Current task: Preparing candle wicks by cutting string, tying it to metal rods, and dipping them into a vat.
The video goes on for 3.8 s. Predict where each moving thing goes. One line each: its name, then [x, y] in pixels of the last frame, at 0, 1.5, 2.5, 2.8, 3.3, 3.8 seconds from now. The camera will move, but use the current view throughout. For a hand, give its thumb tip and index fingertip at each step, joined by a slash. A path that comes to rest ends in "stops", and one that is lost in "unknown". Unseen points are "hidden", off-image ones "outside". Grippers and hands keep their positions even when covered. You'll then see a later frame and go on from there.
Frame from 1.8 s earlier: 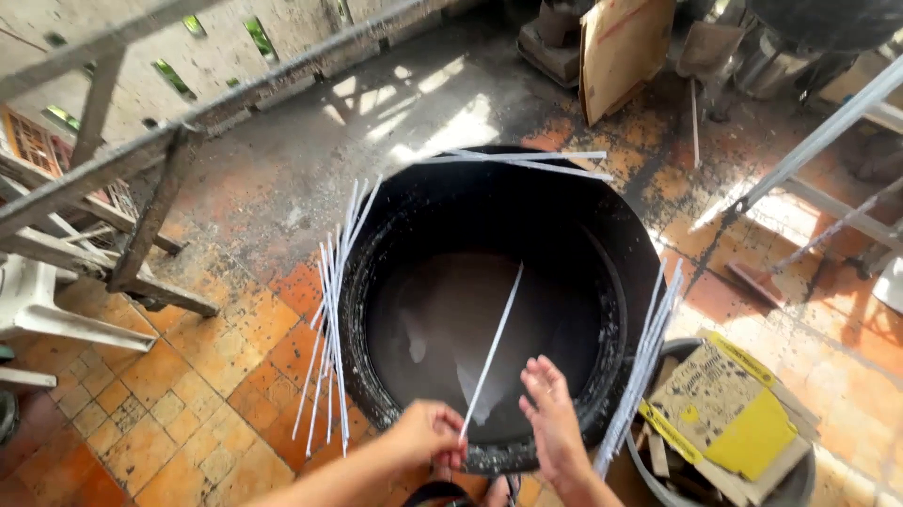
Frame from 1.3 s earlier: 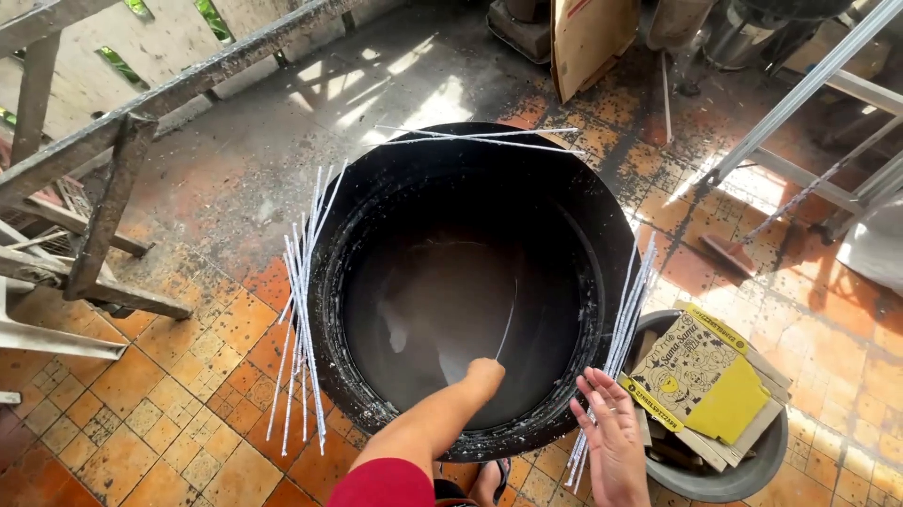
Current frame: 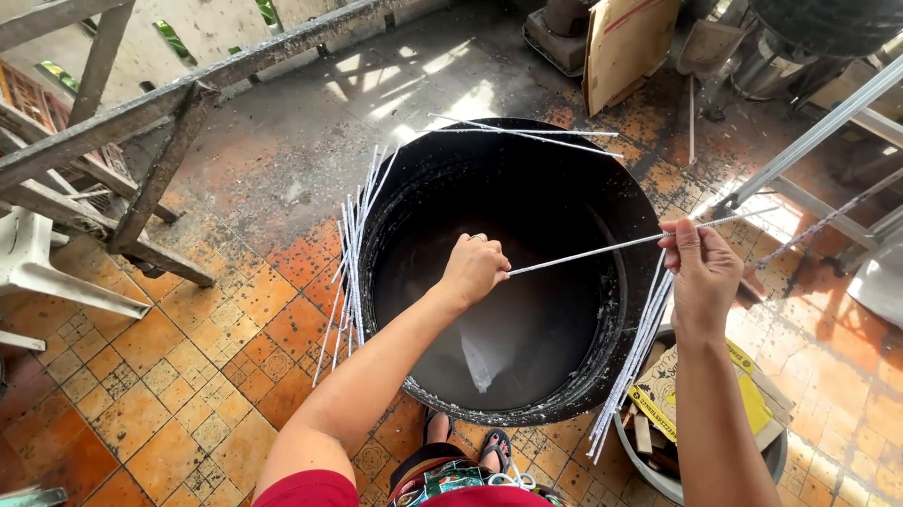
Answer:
single white wick: [635, 242] [499, 239] [519, 132] [526, 135] stops
left hand: [507, 274]/[506, 270] [475, 232]/[481, 237] [472, 125]/[478, 132] [489, 182]/[494, 171] [494, 308]/[505, 296] [665, 356]/[634, 346]
right hand: [683, 222]/[665, 226] [650, 297]/[648, 284] [582, 293]/[584, 281] [577, 284]/[578, 273] [680, 352]/[675, 341] [702, 410]/[698, 393]

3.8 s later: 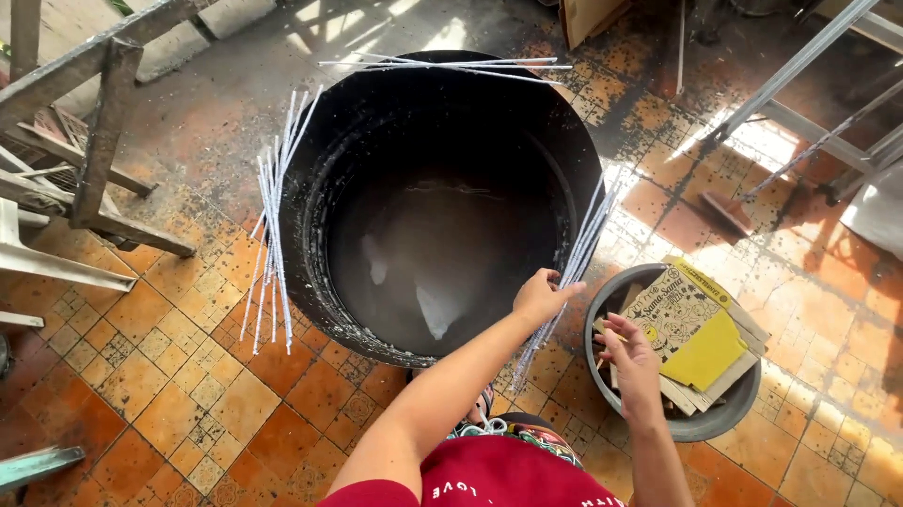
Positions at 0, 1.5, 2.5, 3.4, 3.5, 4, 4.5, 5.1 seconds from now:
bundle of waxed wicks: [571, 275] [373, 247] [235, 466] outside outside outside outside outside
loose bunch of waxed wicks: [274, 211] [308, 200] hidden hidden hidden hidden hidden hidden
left hand: [580, 285]/[558, 279] [272, 224]/[252, 191] outside outside outside outside outside outside
right hand: [607, 333]/[607, 318] [323, 250]/[331, 247] outside outside outside outside outside outside

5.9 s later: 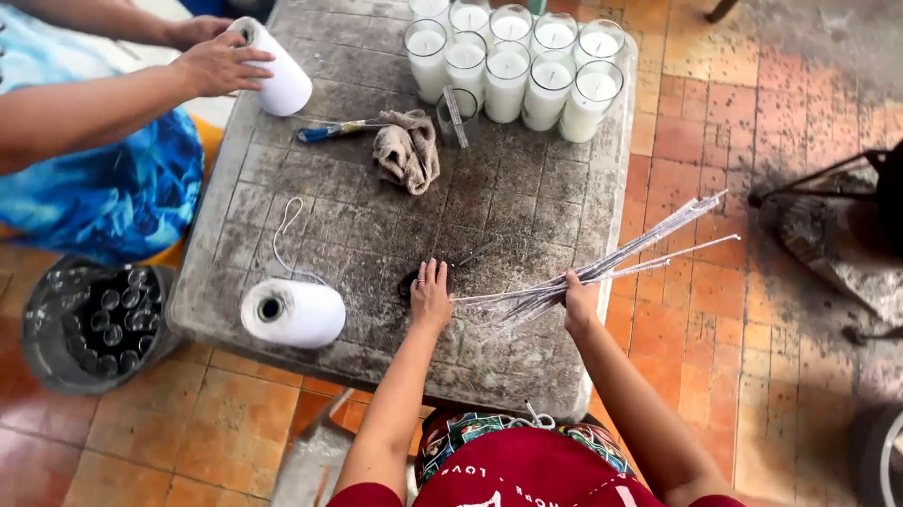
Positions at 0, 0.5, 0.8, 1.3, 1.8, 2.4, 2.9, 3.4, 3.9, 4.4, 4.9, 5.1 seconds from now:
bundle of waxed wicks: [593, 270] [558, 289] [572, 291] [653, 282] [599, 264] [593, 264] [661, 270] [640, 269] [617, 264] [560, 281] [527, 259] [537, 245]
black-handled scissors: [437, 272] [367, 280] stops
single waxed wick: hidden hidden [536, 260] [469, 224] [480, 226] [465, 271] [465, 271] [465, 271] [465, 271] [472, 272] hidden hidden
single waxed wick: hidden hidden hidden hidden hidden [522, 238] [451, 274] [454, 261] [480, 208] [458, 276] hidden hidden
left hand: [450, 296]/[443, 267] [491, 303]/[488, 300] [501, 297]/[503, 304] [458, 276]/[468, 274] [467, 298]/[458, 289] [524, 264]/[519, 262] [467, 258]/[464, 266] [462, 254]/[460, 258] [483, 233]/[488, 237] [472, 276]/[465, 275] [510, 289]/[501, 279] [521, 302]/[510, 283]
right hand: [570, 271]/[578, 273] [535, 293]/[544, 293] [546, 300]/[554, 298] [613, 302]/[625, 300] [573, 284]/[582, 276] [566, 283]/[574, 280] [632, 290]/[640, 286] [614, 290]/[618, 286] [596, 287]/[598, 277] [536, 292]/[533, 297] [507, 282]/[504, 277] [511, 262]/[522, 243]

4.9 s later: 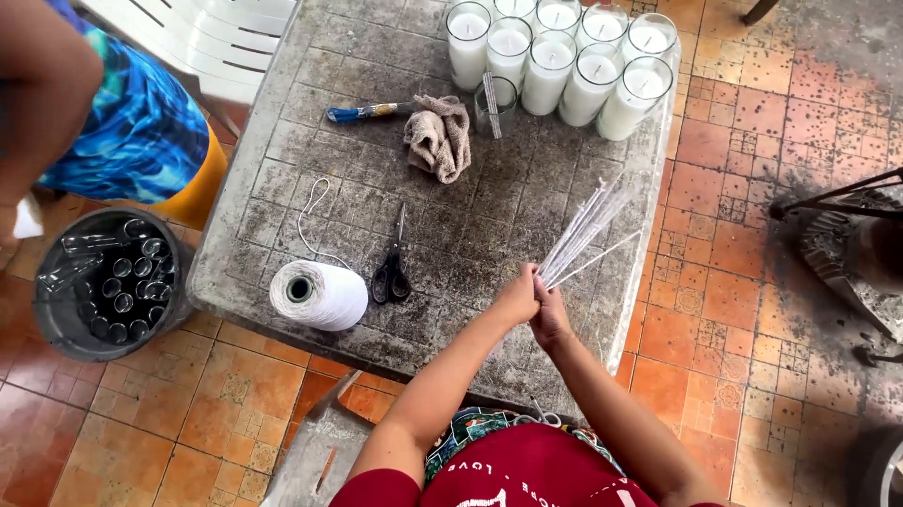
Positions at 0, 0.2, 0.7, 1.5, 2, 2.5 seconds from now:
bundle of waxed wicks: [562, 256] [578, 243] [586, 250] [586, 286] [585, 286] [603, 285]
left hand: [543, 286]/[533, 275] [558, 300]/[546, 280] [549, 269]/[543, 269] [550, 292]/[545, 288] [549, 281]/[541, 275] [526, 261]/[522, 271]
right hand: [540, 279]/[535, 273] [550, 259]/[560, 240] [560, 256]/[565, 250] [563, 280]/[556, 272] [562, 275]/[555, 276] [565, 276]/[563, 281]

